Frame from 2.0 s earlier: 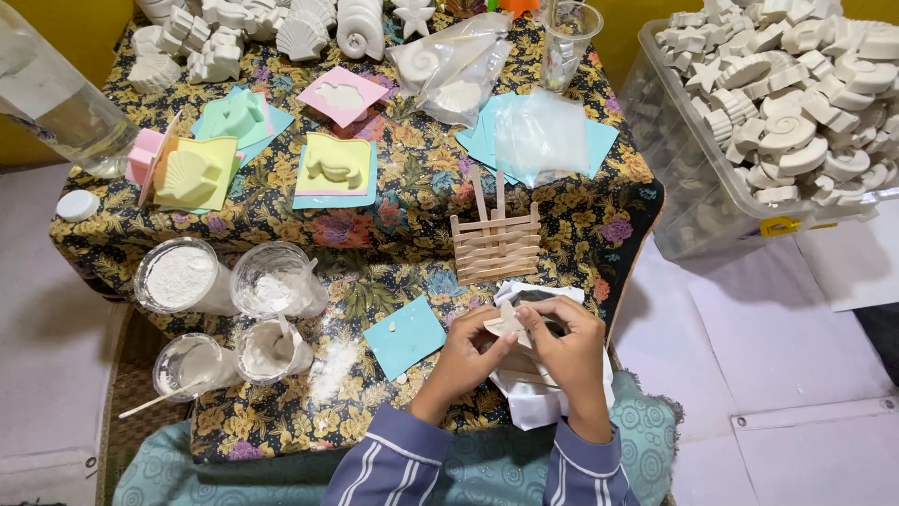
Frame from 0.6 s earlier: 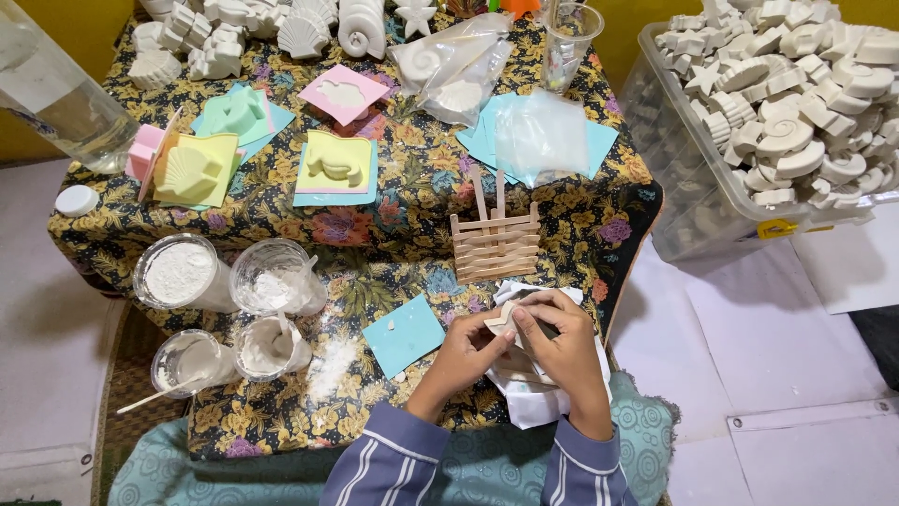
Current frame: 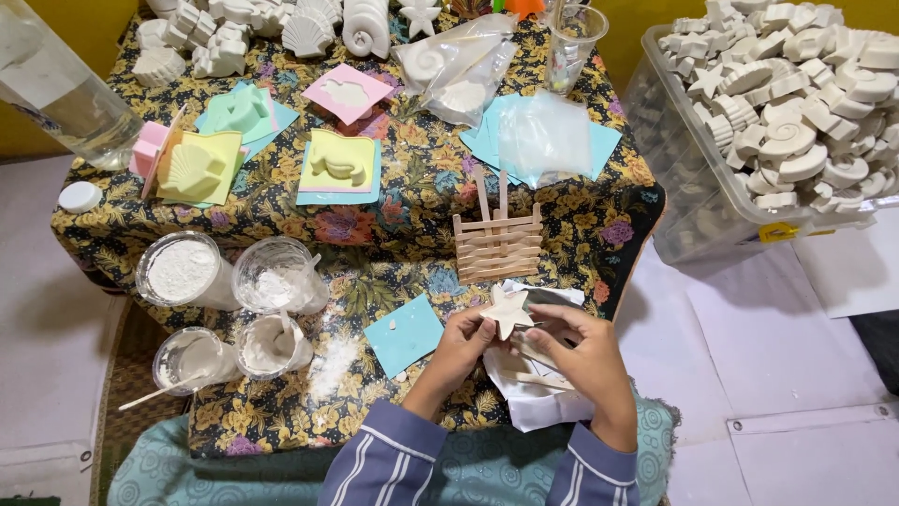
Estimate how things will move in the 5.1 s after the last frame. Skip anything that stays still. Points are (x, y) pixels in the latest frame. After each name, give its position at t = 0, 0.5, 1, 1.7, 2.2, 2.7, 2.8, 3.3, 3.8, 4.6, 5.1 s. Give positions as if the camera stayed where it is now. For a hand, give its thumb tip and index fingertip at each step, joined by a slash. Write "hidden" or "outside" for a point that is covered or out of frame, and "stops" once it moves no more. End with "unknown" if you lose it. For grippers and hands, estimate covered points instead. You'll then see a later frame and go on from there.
white plaster starfish: (507, 311) (505, 308) (489, 307) (485, 307) (494, 308) (500, 308) (502, 308) (500, 306) (503, 308) stops
gray sandpaper piece: (552, 327) (550, 326) (551, 309) (561, 306) (532, 316) (537, 317) (538, 316) (537, 325) (538, 324) (538, 321) (539, 315)
left hand: (495, 316)/(515, 315) (491, 313)/(512, 308) (499, 319)/(500, 287) (489, 313)/(495, 295) (497, 316)/(501, 301) (501, 317)/(503, 299) (502, 317)/(504, 297) (498, 315)/(504, 297) (501, 318)/(506, 299) (503, 319)/(508, 302) (509, 327)/(509, 306)
right hand: (526, 334)/(530, 307) (521, 324)/(522, 308) (531, 318)/(545, 296) (567, 303)/(570, 297) (509, 320)/(527, 328) (511, 325)/(527, 329) (511, 321)/(526, 327) (511, 322)/(526, 328) (513, 323)/(528, 330) (512, 314)/(532, 326) (517, 306)/(536, 321)

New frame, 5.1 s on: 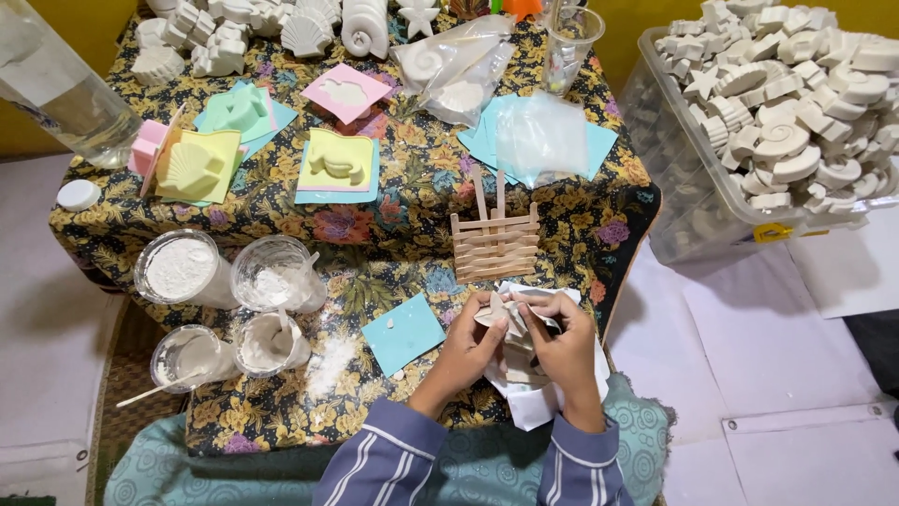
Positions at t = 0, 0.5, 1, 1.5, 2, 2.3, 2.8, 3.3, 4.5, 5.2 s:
left hand: (506, 326)/(506, 306) (503, 325)/(505, 304) (499, 321)/(505, 302) (512, 332)/(504, 309) (499, 315)/(510, 311) (498, 316)/(508, 313) (503, 321)/(511, 319) (504, 321)/(511, 303) (509, 323)/(521, 307) (509, 321)/(518, 320)
right hand: (515, 306)/(533, 321) (507, 321)/(530, 331) (513, 307)/(531, 322) (536, 294)/(547, 314) (519, 334)/(539, 336) (510, 320)/(532, 330) (518, 321)/(538, 332) (512, 317)/(532, 329) (516, 315)/(535, 326) (525, 301)/(542, 318)

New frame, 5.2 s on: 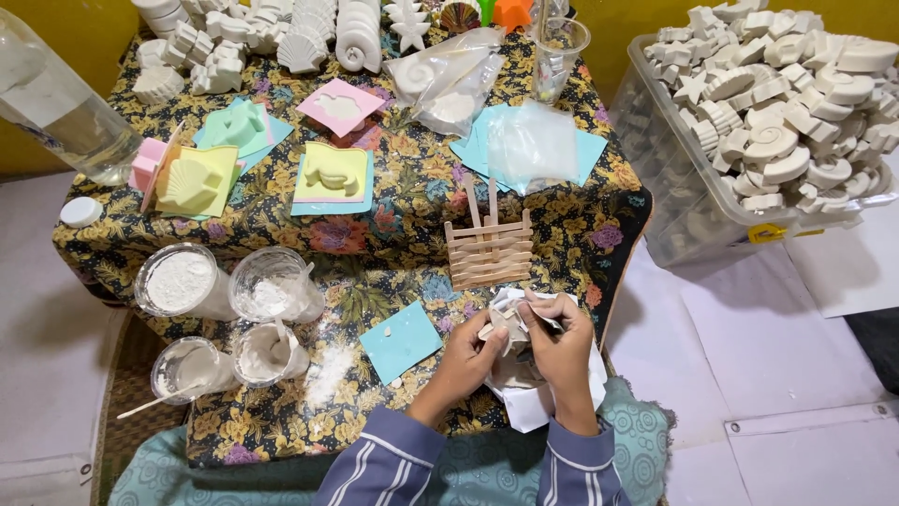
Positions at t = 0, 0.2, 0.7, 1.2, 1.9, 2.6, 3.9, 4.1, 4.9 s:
gray sandpaper piece: (545, 312) (552, 311) (530, 319) (534, 318) (556, 309) (544, 327) (556, 324) (536, 326) (574, 316)
left hand: (503, 325)/(512, 323) (512, 333)/(516, 327) (506, 325)/(513, 331) (500, 317)/(504, 331) (505, 319)/(507, 327) (501, 324)/(512, 319) (505, 329)/(515, 306) (506, 330)/(512, 305) (510, 339)/(506, 317)
right hand: (518, 304)/(535, 321) (529, 296)/(546, 318) (499, 310)/(523, 325) (510, 302)/(526, 323) (533, 293)/(546, 314) (510, 323)/(527, 326) (529, 308)/(536, 320) (507, 311)/(524, 324) (551, 299)/(560, 305)

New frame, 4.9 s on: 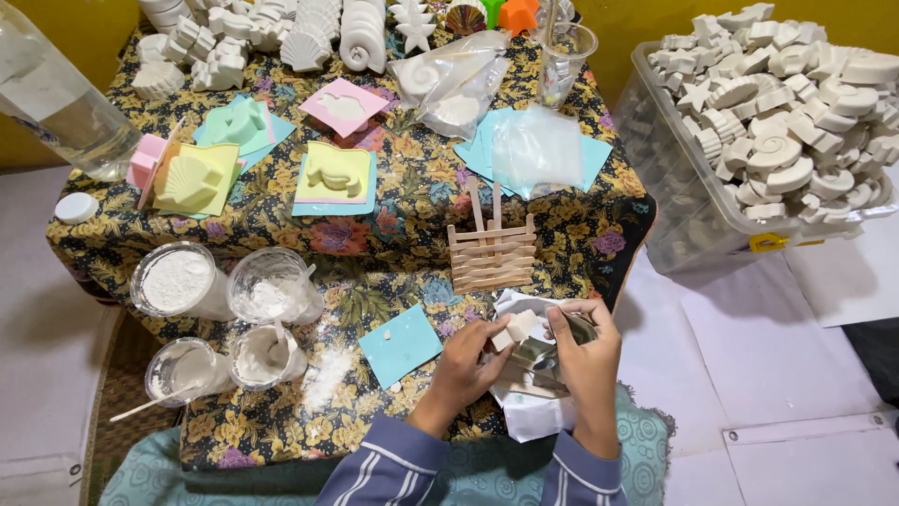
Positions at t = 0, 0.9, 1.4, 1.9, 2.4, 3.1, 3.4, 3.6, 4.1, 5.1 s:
white plaster starfish: (514, 330) (515, 325) (505, 320) (500, 317) (501, 321) (524, 319) (522, 329) (517, 331) (518, 332) (512, 341)
gray sandpaper piece: (577, 323) (571, 320) (563, 333) (562, 331) (552, 336) (573, 337) (567, 342) (563, 344) (562, 338) (555, 345)
left hand: (512, 345)/(508, 322) (509, 342)/(501, 336) (505, 337)/(492, 335) (502, 333)/(494, 329) (501, 334)/(497, 323) (502, 335)/(506, 302) (515, 336)/(518, 321) (513, 335)/(520, 331) (510, 334)/(523, 330) (504, 337)/(528, 322)
right hand: (555, 305)/(564, 311) (548, 307)/(558, 319) (530, 319)/(540, 333) (529, 314)/(540, 330) (518, 330)/(532, 342) (535, 331)/(541, 314) (533, 339)/(538, 328) (532, 340)/(535, 328) (533, 335)/(535, 325) (521, 345)/(543, 350)

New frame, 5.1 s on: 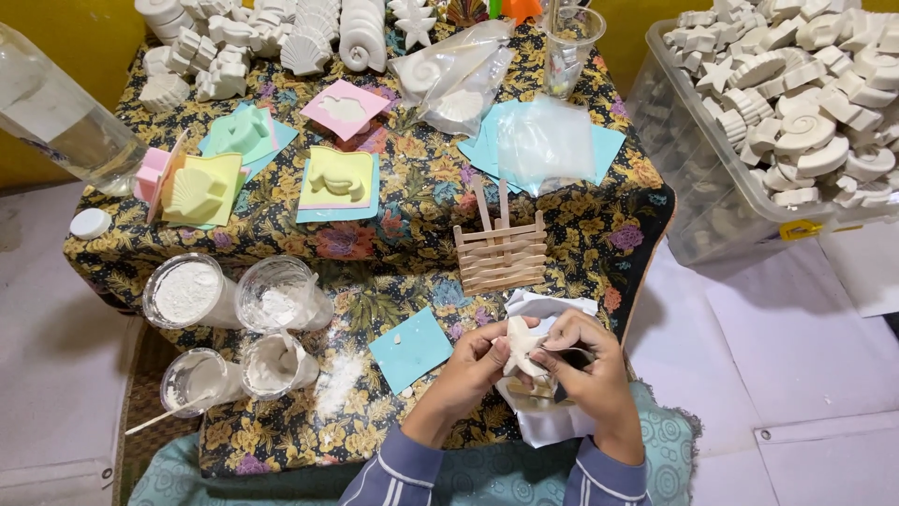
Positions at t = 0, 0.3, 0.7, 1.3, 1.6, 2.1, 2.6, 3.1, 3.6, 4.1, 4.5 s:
white plaster starfish: (521, 347) (521, 349) (521, 344) (521, 346) (516, 346) (516, 354) (516, 351) (519, 351) (520, 335) (550, 350) (537, 355)
gray sandpaper piece: (566, 351) (588, 353) (594, 339) (583, 368) (586, 347) (581, 342) (579, 348) (560, 352) (541, 360) stops
left hand: (512, 344)/(537, 326) (508, 344)/(537, 328) (527, 359)/(519, 336) (510, 338)/(521, 337) (503, 342)/(517, 341) (511, 349)/(528, 334) (506, 346)/(513, 341) (519, 356)/(526, 352) (533, 345)/(517, 321) (540, 343)/(538, 349) (511, 322)/(520, 339)
right hand: (530, 352)/(553, 356) (558, 354)/(575, 356) (567, 337)/(571, 339) (557, 372)/(563, 362) (555, 343)/(564, 340) (553, 340)/(563, 340) (550, 348)/(559, 346) (523, 351)/(536, 351) (572, 321)/(549, 306) (552, 362)/(546, 333) (555, 368)/(541, 337)

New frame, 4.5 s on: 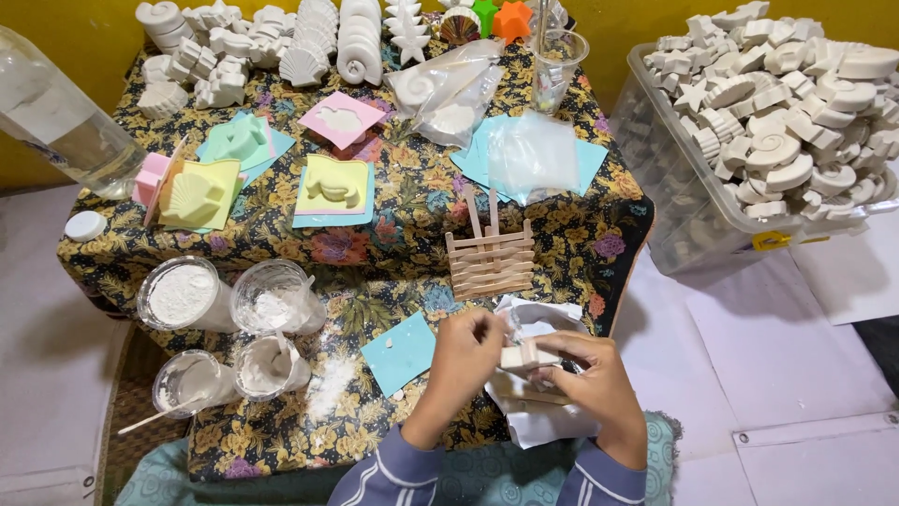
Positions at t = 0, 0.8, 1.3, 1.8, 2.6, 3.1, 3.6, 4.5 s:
white plaster starfish: (528, 357) (558, 330) (542, 328) (529, 325) (490, 341) (391, 376) (397, 359) (384, 377)
left hand: (503, 325)/(512, 341) (513, 329)/(515, 289) (527, 348)/(510, 305) (499, 325)/(506, 307) (433, 357)/(437, 332) (359, 380)/(362, 360) (350, 382)/(364, 365) (387, 394)/(369, 372)
right hand: (545, 370)/(532, 340) (579, 351)/(562, 312) (551, 336)/(542, 314) (527, 352)/(540, 314) (489, 361)/(493, 329) (386, 390)/(398, 369) (387, 350)/(386, 345) (381, 352)/(398, 350)

